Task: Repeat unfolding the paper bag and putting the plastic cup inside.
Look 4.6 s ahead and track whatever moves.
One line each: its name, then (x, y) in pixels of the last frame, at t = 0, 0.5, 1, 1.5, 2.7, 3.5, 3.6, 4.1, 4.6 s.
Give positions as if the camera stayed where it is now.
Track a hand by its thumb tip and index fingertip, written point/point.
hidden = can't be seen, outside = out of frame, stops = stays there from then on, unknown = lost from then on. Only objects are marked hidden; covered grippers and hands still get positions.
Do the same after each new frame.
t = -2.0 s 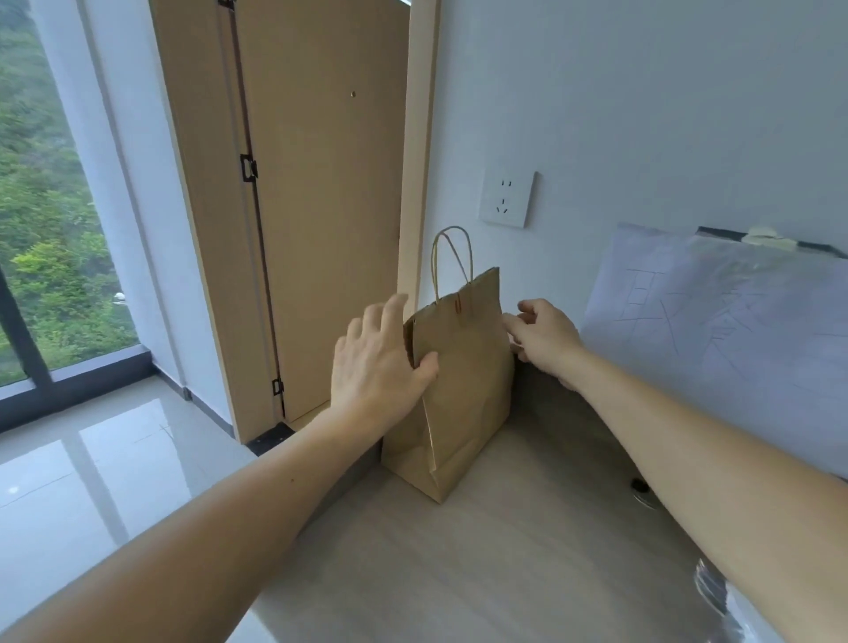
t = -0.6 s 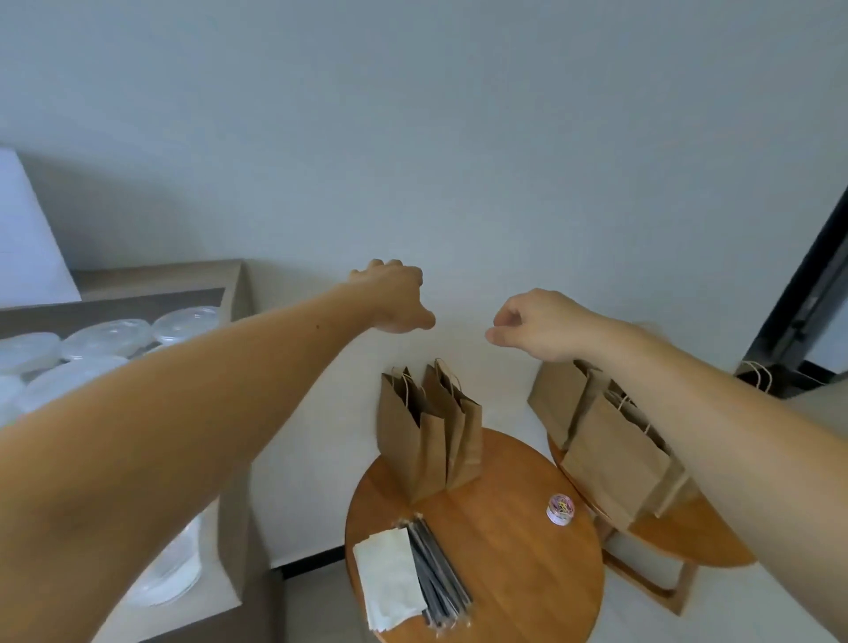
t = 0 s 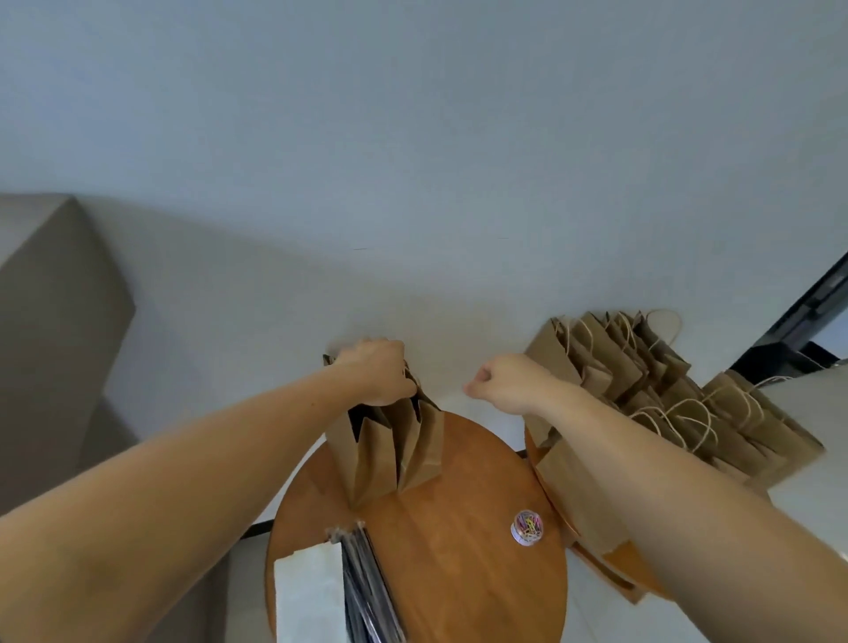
brown paper bag: (419, 435) (426, 403) (437, 404) (473, 511) (519, 580) stops
left hand: (410, 380)/(396, 372) (415, 420)/(399, 409) (426, 428)/(413, 436) (432, 520)/(433, 552) (456, 576)/(422, 511) (64, 464)/outside outside outside outside
right hand: (466, 384)/(488, 394) (427, 392)/(449, 408) (446, 404)/(453, 410) (493, 516)/(502, 527) (499, 534)/(483, 493) (202, 414)/(179, 356) (56, 424)/(36, 354) outside unknown

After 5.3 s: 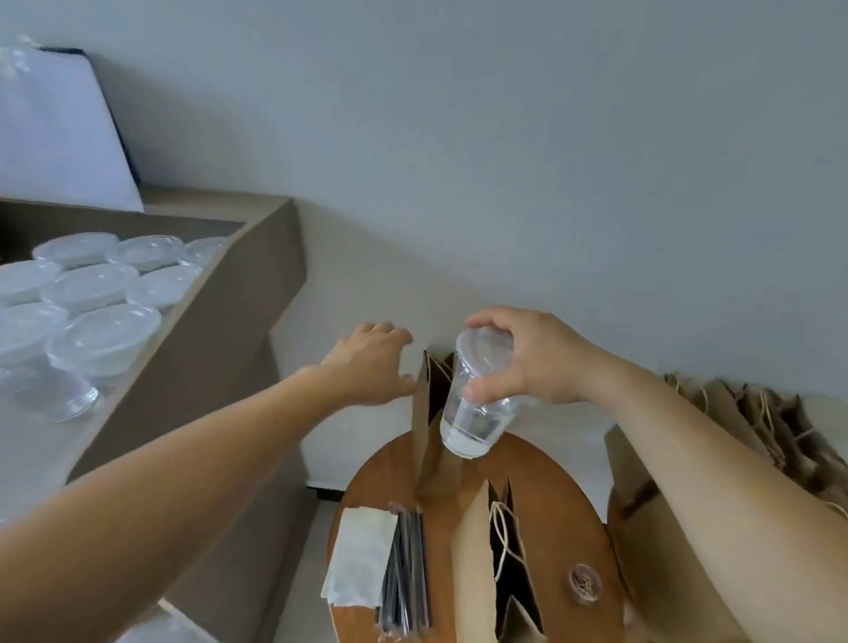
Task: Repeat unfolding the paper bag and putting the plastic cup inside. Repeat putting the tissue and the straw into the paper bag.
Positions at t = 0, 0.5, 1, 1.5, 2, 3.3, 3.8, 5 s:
brown paper bag: (493, 567) (521, 573) (518, 569) (516, 563) (509, 555) (504, 573) stops
clear lidded plastic cup: (478, 394) (532, 440) (525, 483) (508, 556) hidden (509, 565) stops
left hand: (411, 376)/(408, 335) (518, 596)/(483, 582) (476, 572)/(478, 596) (475, 580)/(476, 580) (474, 592)/(472, 583) (430, 550)/(428, 527) (351, 527)/(346, 508) (362, 535)/(362, 543)
right hand: (462, 394)/(463, 318) (511, 438)/(528, 387) (513, 510)/(505, 438) (511, 597)/(486, 522) (487, 592)/(477, 548) (466, 451)/(474, 448) (386, 526)/(388, 530) (383, 534)/(380, 538)

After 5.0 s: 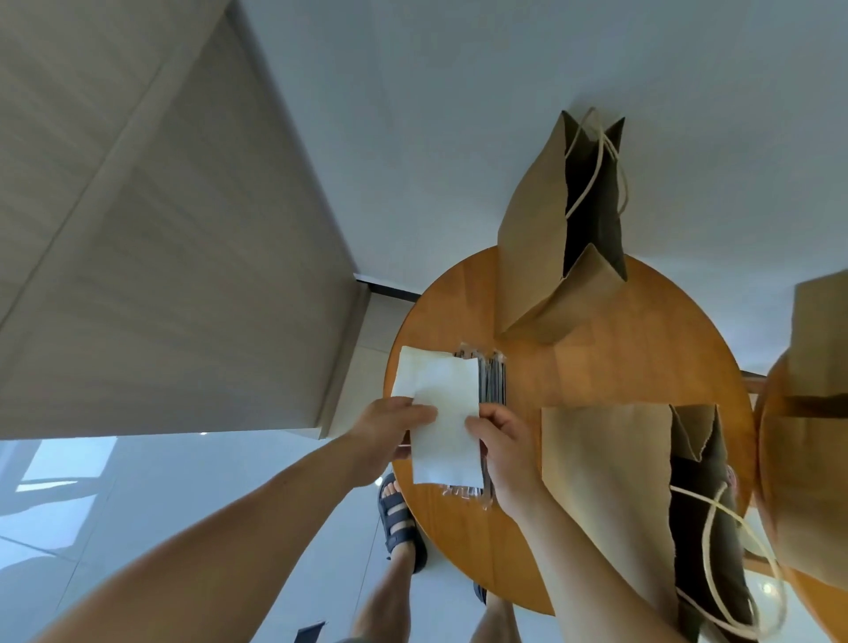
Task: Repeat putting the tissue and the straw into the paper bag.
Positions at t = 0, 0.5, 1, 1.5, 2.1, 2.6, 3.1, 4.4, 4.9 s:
brown paper bag: (643, 504) (643, 504) (643, 504) (643, 504) (643, 504) (643, 504) (639, 522) (635, 505) (649, 504)
white tissue: (444, 419) (424, 425) (450, 388) (523, 385) (804, 410) outside (733, 366) (607, 457) (655, 536)
wrapped black straw: hidden (502, 420) (517, 388) (541, 399) (803, 446) outside (724, 374) hidden hidden
left hand: (434, 409)/(432, 411) (421, 417)/(419, 406) (444, 378)/(432, 346) (544, 366)/(532, 350) outside/(818, 359) outside (709, 586)/(631, 541) (604, 535)/(610, 562) (646, 557)/(624, 521)
right hand: (465, 417)/(460, 422) (501, 438)/(506, 432) (510, 424)/(519, 415) (524, 440)/(544, 431) (790, 448)/(797, 409) outside (716, 394)/(725, 387) (610, 471)/(606, 465) (663, 499)/(659, 461)

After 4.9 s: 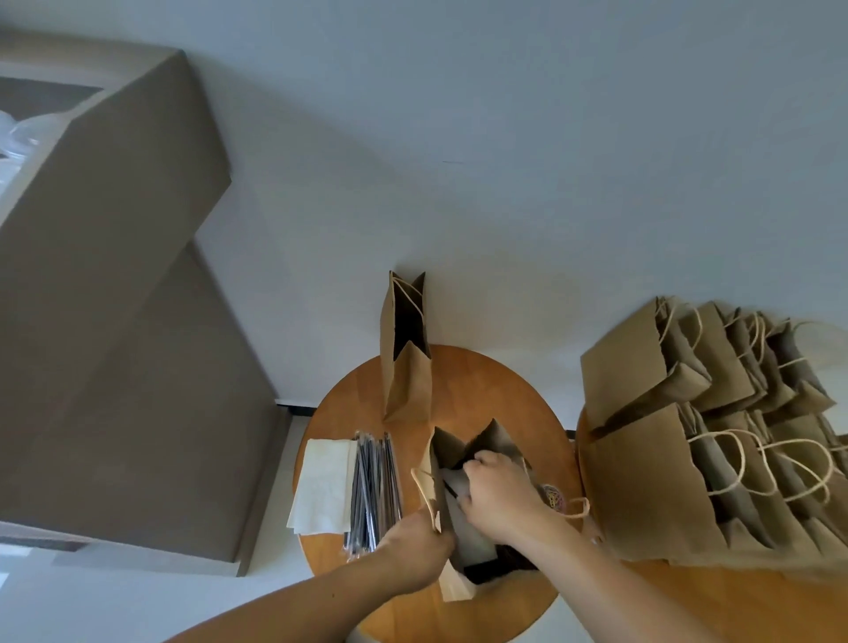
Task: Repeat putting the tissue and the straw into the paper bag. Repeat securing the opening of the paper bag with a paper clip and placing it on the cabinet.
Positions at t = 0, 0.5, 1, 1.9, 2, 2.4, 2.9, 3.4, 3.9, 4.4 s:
brown paper bag: (477, 510) (471, 515) (467, 510) (492, 522) (490, 522) (489, 513) (496, 506) (496, 505) (492, 514) (487, 516)
small paper clip: hidden hidden hidden hidden hidden hidden hidden hidden (563, 452) (529, 438)
left hand: (455, 528)/(451, 518) (499, 556)/(478, 502) (481, 551)/(476, 549) (474, 494)/(463, 502) (470, 492)/(459, 500) (462, 486)/(456, 497) (467, 483)/(467, 489) (469, 484)/(467, 491) (471, 488)/(462, 498) (469, 487)/(459, 498)
right hand: (460, 486)/(463, 467) (502, 482)/(499, 491) (489, 503)/(473, 497) (521, 483)/(526, 488) (519, 484)/(519, 487) (570, 483)/(573, 497) (541, 494)/(550, 509) (552, 486)/(559, 502) (568, 447)/(572, 438) (539, 442)/(549, 439)

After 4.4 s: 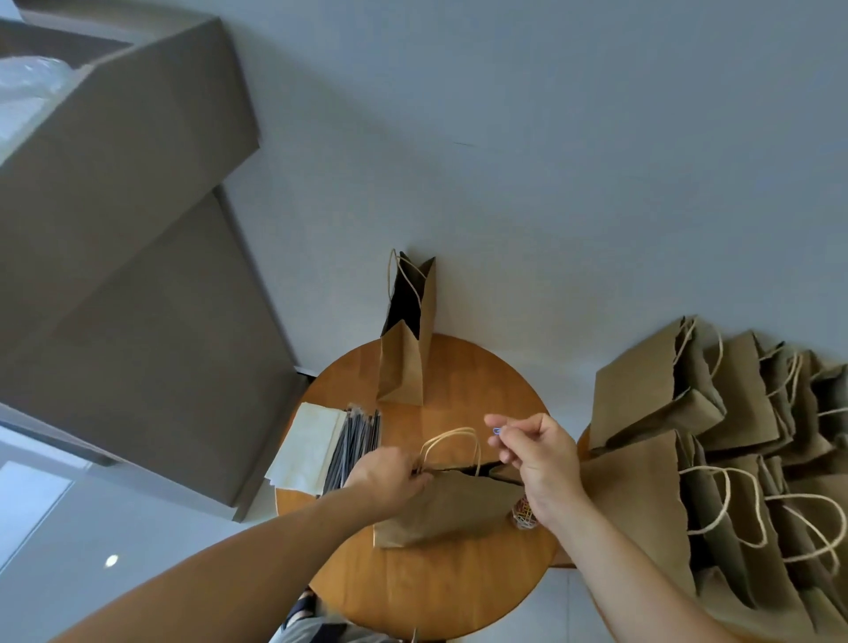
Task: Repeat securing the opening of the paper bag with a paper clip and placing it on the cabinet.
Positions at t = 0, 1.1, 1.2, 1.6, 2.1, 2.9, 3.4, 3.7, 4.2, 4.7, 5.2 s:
brown paper bag: (444, 504) (440, 507) (436, 507) (437, 509) (431, 509) (437, 513) (450, 507) (439, 509) (330, 529) outside outside
small paper clip: (497, 432) (460, 464) (449, 472) (456, 464) hidden hidden outside stops
left hand: (427, 470)/(417, 479) (433, 468)/(430, 460) (435, 473)/(433, 462) (436, 469)/(438, 468) (434, 464)/(435, 471) (435, 469)/(431, 480) (393, 499)/(394, 468) (378, 488)/(379, 488) (241, 495)/(245, 512) outside unknown
right hand: (501, 436)/(511, 435) (466, 469)/(467, 462) (457, 472)/(456, 468) (458, 464)/(455, 459) (450, 461)/(448, 458) (445, 468)/(449, 464) (500, 498)/(511, 447) (504, 481)/(505, 477) (421, 447)/(420, 450) outside outside

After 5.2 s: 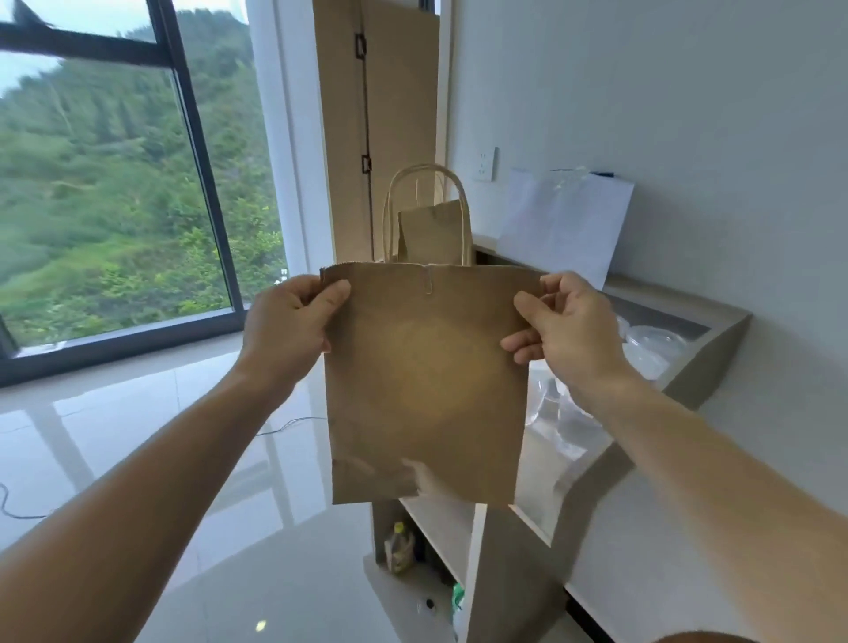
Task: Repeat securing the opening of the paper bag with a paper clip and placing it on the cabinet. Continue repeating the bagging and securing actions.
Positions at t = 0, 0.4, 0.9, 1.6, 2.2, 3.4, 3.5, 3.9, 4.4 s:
brown paper bag: (427, 382) (400, 281) (347, 267) (359, 261) (361, 263) hidden hidden hidden hidden
left hand: (346, 279)/(351, 288) (335, 208)/(339, 218) (305, 218)/(308, 228) (325, 226)/(328, 232) (329, 229)/(330, 231) outside outside outside outside/(799, 619)
right hand: (520, 292)/(525, 293) (460, 209)/(463, 207) (396, 221)/(397, 217) (400, 211)/(393, 208) (396, 225)/(400, 206) outside outside outside outside

